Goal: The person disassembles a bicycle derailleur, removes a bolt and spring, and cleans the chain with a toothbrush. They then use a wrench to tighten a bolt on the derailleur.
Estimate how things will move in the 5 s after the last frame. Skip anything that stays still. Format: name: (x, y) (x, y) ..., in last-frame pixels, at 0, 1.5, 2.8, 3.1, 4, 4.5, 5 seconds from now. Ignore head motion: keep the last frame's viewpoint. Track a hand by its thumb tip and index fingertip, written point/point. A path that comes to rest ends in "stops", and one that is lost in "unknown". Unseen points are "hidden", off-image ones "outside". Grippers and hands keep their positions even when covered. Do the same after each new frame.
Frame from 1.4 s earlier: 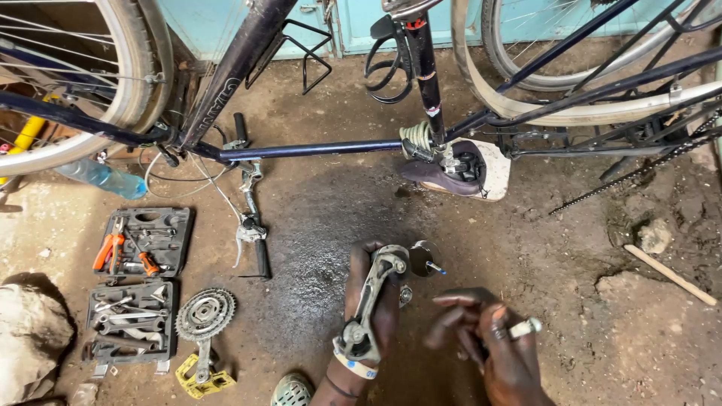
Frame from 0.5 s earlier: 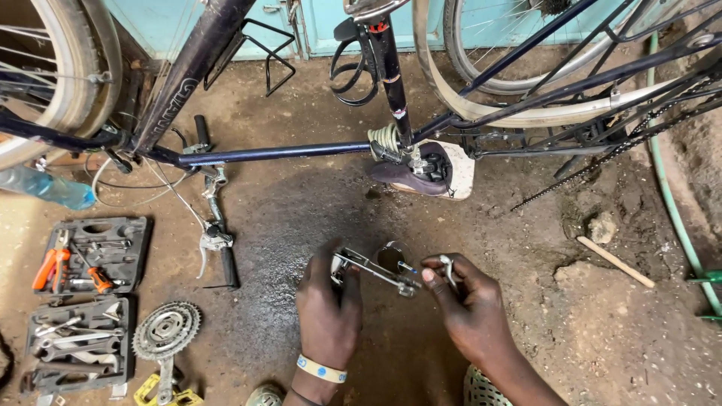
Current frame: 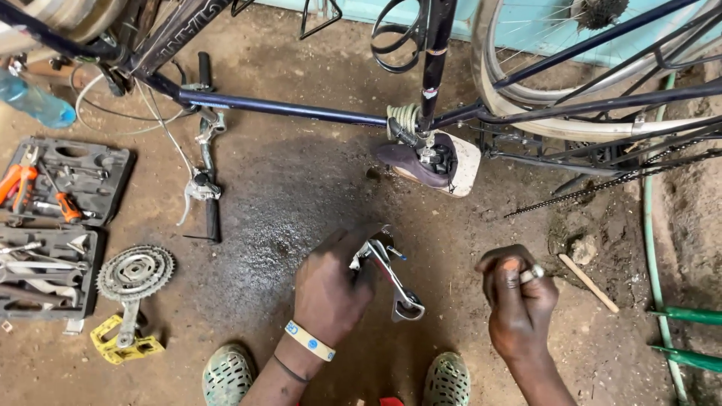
silver rear derailleur: (384, 271) (369, 278) (371, 270) (373, 271) (353, 263) (342, 277) (338, 257)
small silver wrench: (531, 274) (486, 283) (531, 284) (472, 286) (445, 265) (432, 275) (404, 287)
left hand: (361, 268)/(383, 226) (341, 265)/(364, 229) (347, 264)/(364, 230) (354, 261)/(367, 231) (363, 242)/(372, 232) (353, 252)/(375, 235) (331, 239)/(344, 221)
right hand: (502, 262)/(479, 272) (458, 275)/(439, 294) (518, 256)/(483, 274) (451, 272)/(421, 251) (422, 252)/(403, 252) (397, 267)/(403, 279) (366, 290)/(378, 280)

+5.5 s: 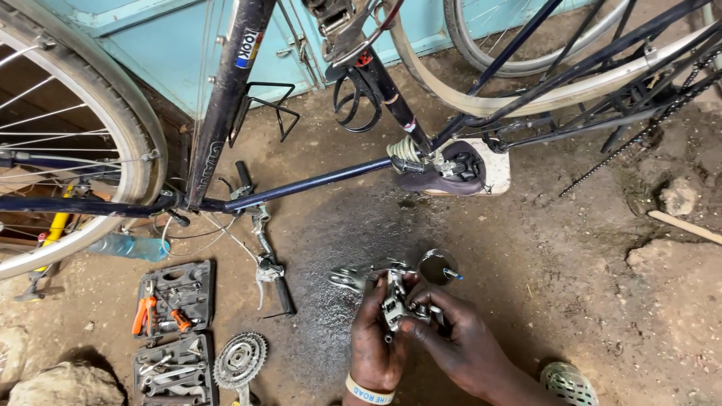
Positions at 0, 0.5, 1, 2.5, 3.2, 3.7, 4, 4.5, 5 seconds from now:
silver rear derailleur: (389, 295) (394, 291) (383, 294) (406, 328) (422, 345) (420, 328) (408, 293) (399, 309) (421, 310)
small silver wrench: (437, 314) (433, 324) (472, 308) (423, 309) (438, 325) (436, 330) (435, 334) (434, 339) (437, 343)
left hand: (382, 281)/(401, 273) (381, 271)/(422, 264) (364, 272)/(388, 256) (396, 289)/(397, 298) (411, 294)/(427, 304) (387, 290)/(423, 301) (388, 288)/(407, 315) (381, 279)/(392, 281) (401, 270)/(430, 274)
right hand: (401, 322)/(406, 315) (396, 339)/(412, 326) (450, 284)/(435, 282) (431, 310)/(426, 305) (449, 321)/(439, 324) (460, 320)/(446, 320) (445, 325)/(437, 332) (449, 350)/(432, 344) (446, 350)/(457, 369)

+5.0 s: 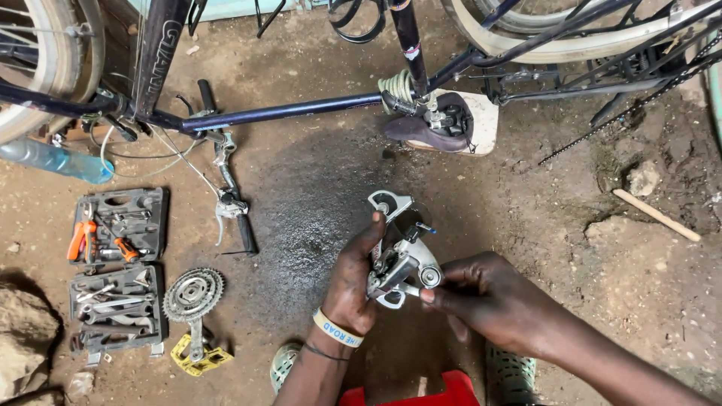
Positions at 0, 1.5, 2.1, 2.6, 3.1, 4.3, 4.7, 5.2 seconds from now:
silver rear derailleur: (399, 257) (393, 262) (390, 249) (381, 257) (373, 239) (433, 311) (439, 316) (434, 325)
left hand: (383, 212)/(413, 220) (375, 221)/(395, 217) (363, 209)/(385, 206) (353, 195)/(364, 236) (347, 211)/(363, 220) (443, 257)/(442, 274) (446, 251)/(433, 277) (440, 244)/(419, 282)
right hand: (421, 298)/(429, 319) (425, 306)/(435, 336) (430, 291)/(422, 313) (441, 298)/(429, 311) (418, 281)/(422, 309) (486, 296)/(446, 323) (461, 293)/(451, 304) (456, 297)/(457, 308)

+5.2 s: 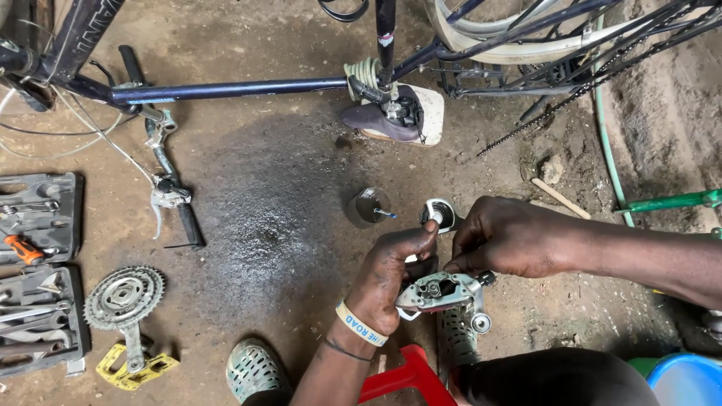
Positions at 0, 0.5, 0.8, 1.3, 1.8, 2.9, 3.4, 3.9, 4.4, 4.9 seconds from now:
silver rear derailleur: (440, 290) (440, 283) (441, 278) (437, 281) (449, 299) (466, 295) (469, 291) (460, 301) (463, 315) (465, 330)
small silver wrench: hidden hidden hidden (476, 210) (482, 224) (467, 226) (460, 227) (477, 226) (480, 243) hidden
left hand: (443, 216)/(422, 253) (427, 217)/(411, 246) (433, 219)/(412, 242) (428, 227)/(432, 237) (452, 242)/(424, 264) (454, 226)/(442, 269) (445, 226)/(438, 261) (452, 237)/(448, 263) (457, 255)/(447, 275) (477, 269)/(448, 294)
right hand: (450, 265)/(449, 276) (444, 264)/(469, 274) (470, 259)/(479, 275) (511, 206)/(514, 223) (491, 223)/(517, 226) (487, 237)/(480, 254) (473, 238)/(473, 256) (497, 243)/(482, 231) (528, 220)/(528, 235) (493, 240)/(516, 249)

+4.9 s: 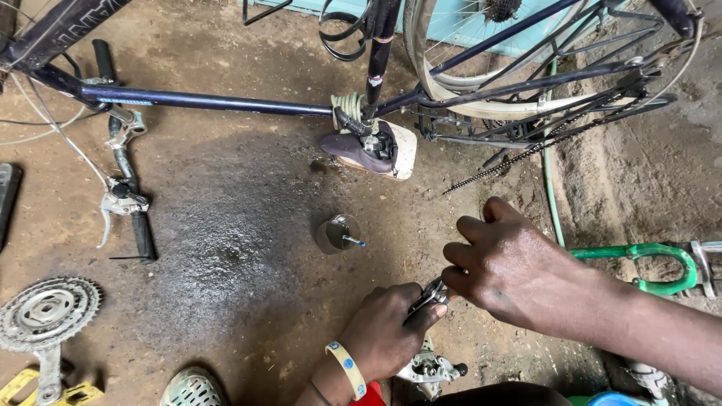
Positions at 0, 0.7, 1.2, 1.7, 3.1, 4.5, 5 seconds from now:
silver rear derailleur: (429, 361) (468, 400) (446, 371) (369, 248) (349, 244) (326, 259) (331, 266)
small silver wrench: hidden hidden (475, 315) hidden hidden (379, 243) (376, 240)
left hand: (443, 300)/(414, 323) (479, 350)/(462, 362) (460, 323)/(439, 327) (348, 218)/(360, 211) (312, 203)/(325, 215) (282, 205)/(265, 208) (310, 218)/(309, 241)
right hand: (460, 274)/(479, 284) (490, 330)/(524, 327) (476, 315)/(510, 308) (411, 246)/(401, 236) (383, 260)/(379, 254) (353, 257)/(352, 258) (351, 253)/(346, 229)

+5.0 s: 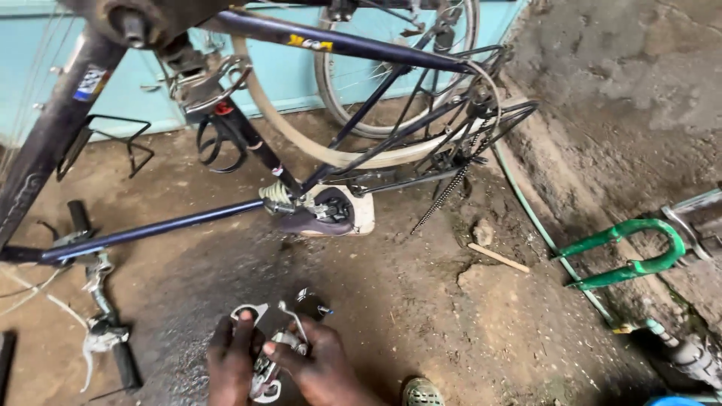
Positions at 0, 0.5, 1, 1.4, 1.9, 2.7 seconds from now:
silver rear derailleur: (266, 359) (285, 343) (281, 316) (267, 320) (239, 336) (143, 369)
small silver wrench: (296, 323) (314, 305) (328, 288) (324, 288) (283, 307) (201, 380)
blue toothbrush: (324, 310) hidden hidden hidden hidden (302, 314)
left hand: (247, 314)/(250, 337) (268, 309)/(268, 327) (263, 318)/(264, 305) (245, 321)/(240, 313) (248, 330)/(247, 320) (166, 357)/(160, 373)
right hand: (266, 345)/(267, 320) (285, 330)/(296, 327) (311, 303)/(310, 299) (304, 309)/(304, 298) (289, 327)/(285, 302) (323, 306)/(338, 302)

